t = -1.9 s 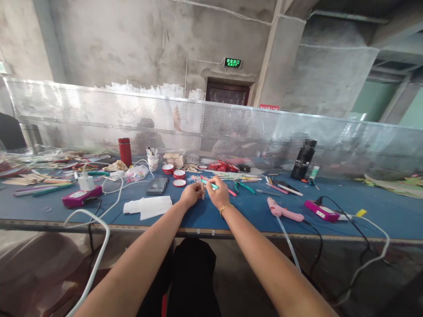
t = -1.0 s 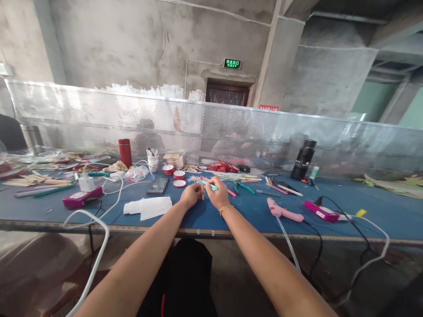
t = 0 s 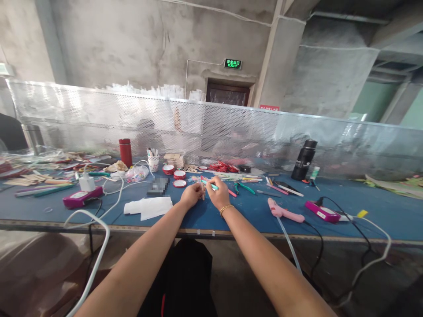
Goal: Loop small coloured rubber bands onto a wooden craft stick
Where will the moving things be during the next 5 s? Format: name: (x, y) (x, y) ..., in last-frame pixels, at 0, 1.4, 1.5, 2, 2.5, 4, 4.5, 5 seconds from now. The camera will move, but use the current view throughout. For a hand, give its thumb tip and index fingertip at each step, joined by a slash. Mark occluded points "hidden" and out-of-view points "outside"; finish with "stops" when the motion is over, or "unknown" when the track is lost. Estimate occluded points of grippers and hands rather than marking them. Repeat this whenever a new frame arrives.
teal marker pen: (213, 186) (216, 186) (215, 186) (214, 186) (214, 186) (213, 186) (215, 185) (228, 179)
right hand: (209, 183)/(210, 186) (211, 183)/(211, 186) (211, 183)/(212, 186) (210, 184)/(210, 186) (210, 183)/(210, 186) (209, 184)/(210, 187) (210, 183)/(211, 186) (225, 175)/(222, 173)

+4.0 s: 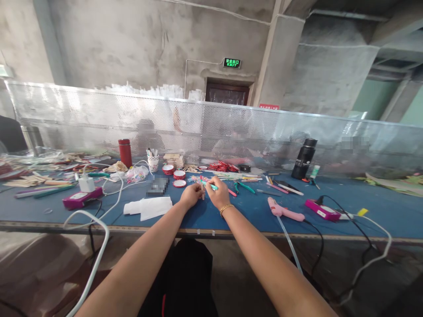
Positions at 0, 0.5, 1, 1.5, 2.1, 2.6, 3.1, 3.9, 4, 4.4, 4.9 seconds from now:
teal marker pen: (213, 186) (215, 185) (228, 179) (228, 176) (225, 174) (222, 171) (217, 178) (211, 185) stops
right hand: (209, 184)/(209, 187) (210, 182)/(210, 186) (225, 175)/(222, 173) (229, 179)/(229, 175) (227, 177)/(227, 178) (222, 172)/(221, 170) (214, 175)/(216, 177) (207, 183)/(207, 184) stops

